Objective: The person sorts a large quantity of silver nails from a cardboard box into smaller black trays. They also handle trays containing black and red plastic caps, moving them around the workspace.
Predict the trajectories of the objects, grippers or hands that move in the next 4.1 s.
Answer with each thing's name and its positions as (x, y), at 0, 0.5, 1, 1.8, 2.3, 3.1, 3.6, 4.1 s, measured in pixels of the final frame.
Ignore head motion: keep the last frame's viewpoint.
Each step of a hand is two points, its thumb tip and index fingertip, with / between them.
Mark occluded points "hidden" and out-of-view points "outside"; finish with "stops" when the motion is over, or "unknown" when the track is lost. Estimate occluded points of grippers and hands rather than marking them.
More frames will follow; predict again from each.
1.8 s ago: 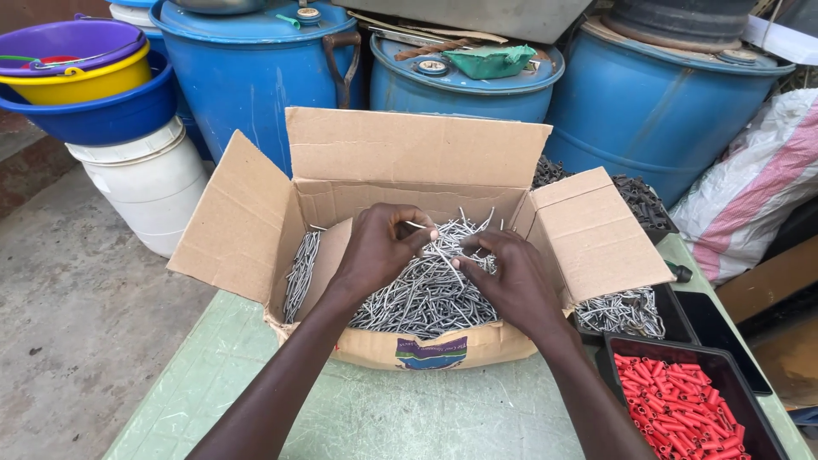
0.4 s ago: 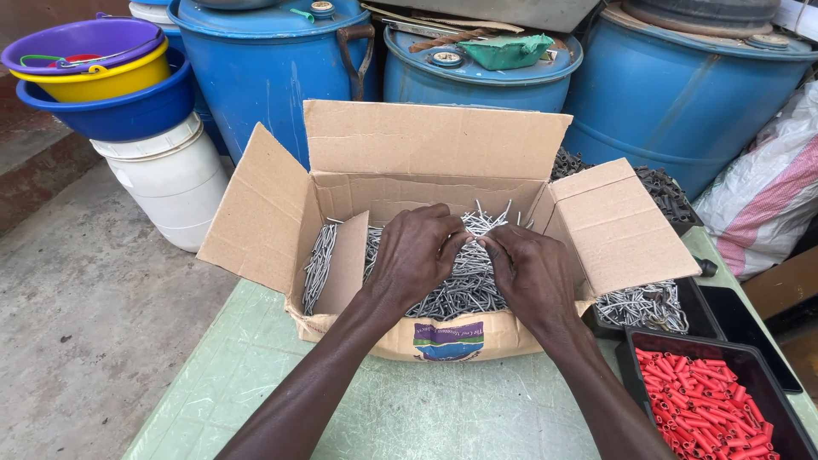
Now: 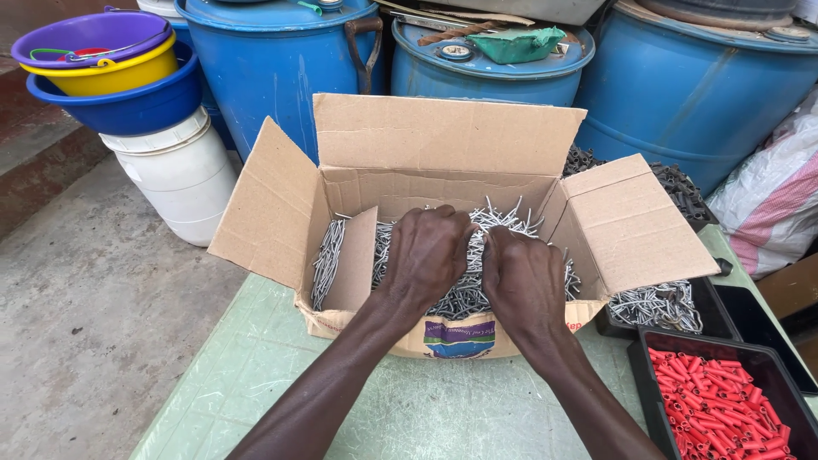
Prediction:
silver nail: (479, 227) (486, 217) (504, 200) (517, 201) (520, 199) (508, 227) (494, 264) (499, 294)
left hand: (467, 226)/(459, 243) (447, 181)/(481, 200) (486, 182)/(533, 188) (509, 203)/(542, 193) (524, 209)/(536, 178) (491, 242)/(495, 255) (470, 261)/(476, 274) (477, 278)/(494, 296)
right hand: (496, 236)/(492, 254) (511, 221)/(503, 230) (529, 208)/(516, 217) (526, 200)/(521, 219) (531, 211)/(523, 222) (517, 236)/(499, 254) (511, 271)/(481, 273) (514, 301)/(491, 316)

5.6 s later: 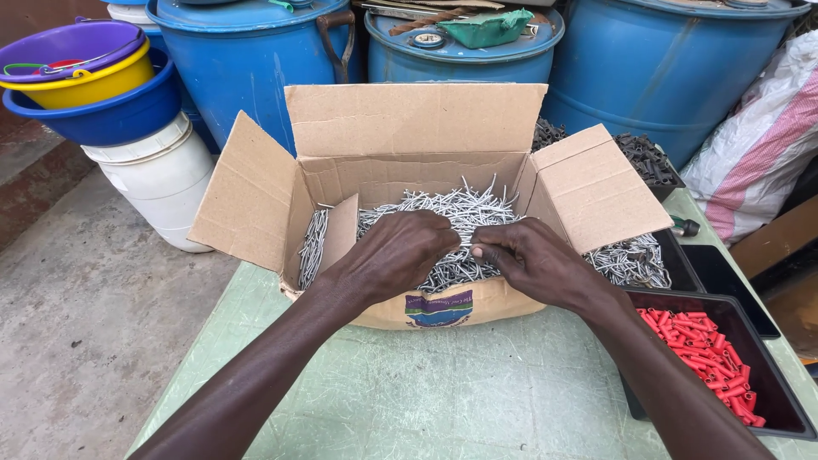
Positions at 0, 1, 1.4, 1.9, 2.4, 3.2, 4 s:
silver nail: (465, 245) (462, 232) (457, 265) (467, 212) (465, 208) (474, 215) (461, 195)
left hand: (442, 245)/(444, 259) (442, 236)/(447, 257) (444, 248)/(446, 276) (450, 216)/(453, 237) (449, 215)/(438, 230) (448, 233)/(470, 228) (447, 210)/(458, 201)
right hand: (483, 250)/(454, 255) (482, 241)/(449, 227) (477, 275)/(433, 265) (480, 212)/(477, 228) (490, 207)/(489, 215) (488, 229)/(471, 233) (470, 205)/(470, 218)

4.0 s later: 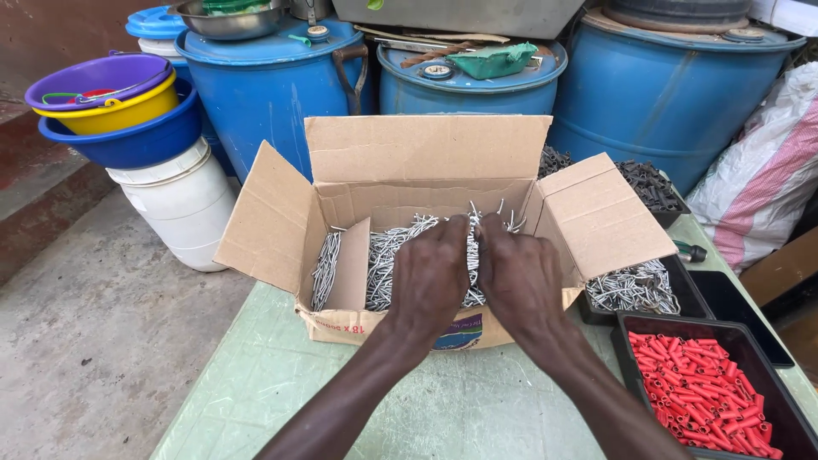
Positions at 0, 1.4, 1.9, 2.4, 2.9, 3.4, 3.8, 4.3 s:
silver nail: (473, 220) (483, 218) (477, 222) (522, 194) (594, 164) hidden hidden hidden
left hand: (459, 234)/(470, 226) (456, 224)/(467, 221) (460, 227)/(469, 211) (482, 351)/(468, 344) (469, 349)/(487, 325) (460, 351)/(488, 335) (460, 353)/(485, 334) (463, 357)/(484, 335)
right hand: (481, 230)/(481, 242) (478, 228)/(469, 229) (472, 233)/(462, 240) (528, 202)/(542, 218) (599, 174)/(590, 197) (554, 216)/(545, 192) (684, 426)/(669, 387) outside

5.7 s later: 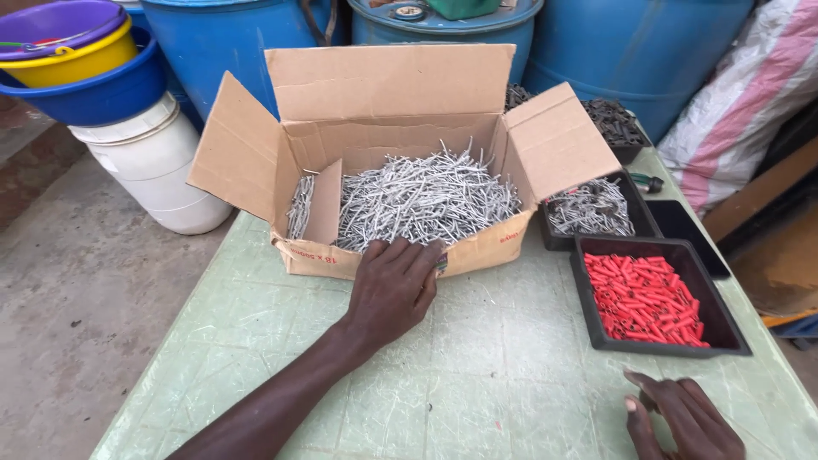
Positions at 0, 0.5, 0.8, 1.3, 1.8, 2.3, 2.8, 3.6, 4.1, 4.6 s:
cardboard box of nails: (396, 181) (396, 181) (396, 181) (396, 181) (404, 206) (402, 198) stops
left hand: (434, 265)/(442, 244) (445, 247)/(450, 235) (444, 241)/(451, 229) (339, 268)/(326, 246) (352, 294)/(326, 297) (342, 166)/(360, 146) (422, 182)/(426, 144) (400, 211)/(415, 188) (383, 223)/(389, 218) (377, 218)/(397, 204)

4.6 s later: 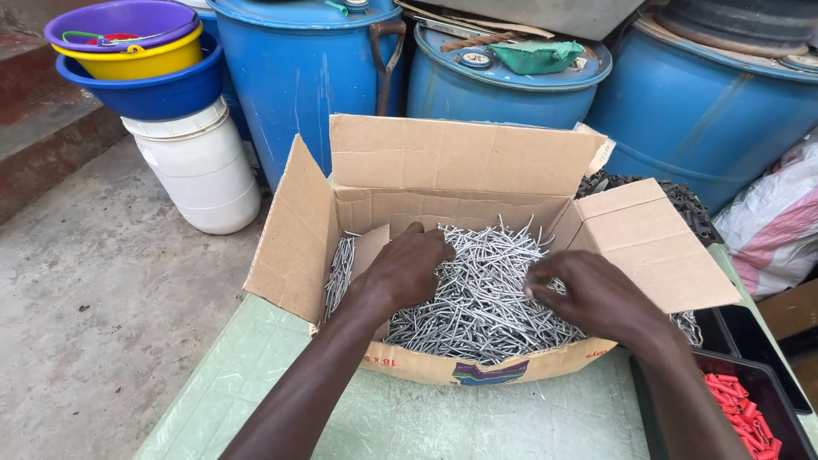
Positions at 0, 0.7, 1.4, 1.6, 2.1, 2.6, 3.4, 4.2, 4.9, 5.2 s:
silver nail: hidden (486, 256) (508, 221) (512, 222) (518, 218) (520, 209) (517, 211) (550, 202) (522, 216) (526, 220)
left hand: (426, 277)/(448, 265) (469, 256)/(477, 243) (495, 223)/(496, 233) (499, 219)/(496, 234) (505, 225)/(505, 232) (495, 194)/(520, 193) (507, 222)/(546, 204) (553, 239)/(554, 181) (515, 209)/(533, 199) (522, 214)/(541, 208)
right hand: (529, 297)/(518, 288) (494, 270)/(494, 271) (521, 227)/(518, 229) (522, 223)/(520, 230) (526, 222)/(523, 237) (546, 211)/(532, 227) (527, 213)/(518, 237) (546, 211)/(525, 218) (525, 215)/(503, 212) (529, 216)/(511, 221)

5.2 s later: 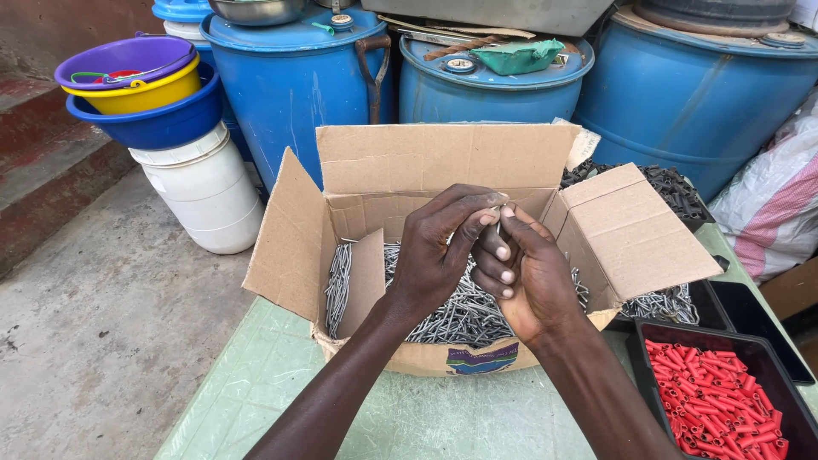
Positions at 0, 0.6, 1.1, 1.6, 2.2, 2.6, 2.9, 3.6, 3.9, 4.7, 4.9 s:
silver nail: (497, 215) (459, 210) (452, 214) (448, 220) (440, 232) (445, 223) (463, 210) (456, 210) (458, 215) (466, 215) (456, 211)
left hand: (488, 209)/(508, 202) (441, 178)/(471, 209) (445, 181)/(464, 217) (451, 191)/(465, 217) (458, 203)/(477, 225) (447, 193)/(473, 207) (455, 188)/(477, 193) (448, 186)/(467, 207) (458, 186)/(467, 213) (465, 191)/(470, 217) (451, 183)/(468, 211)
right hand: (502, 211)/(486, 216) (464, 229)/(451, 244) (452, 239)/(441, 254) (446, 247)/(432, 262) (439, 255)/(432, 282) (456, 251)/(445, 274) (470, 230)/(453, 252) (462, 227)/(451, 253) (459, 228)/(450, 257) (461, 229)/(450, 249) (459, 227)/(443, 244)

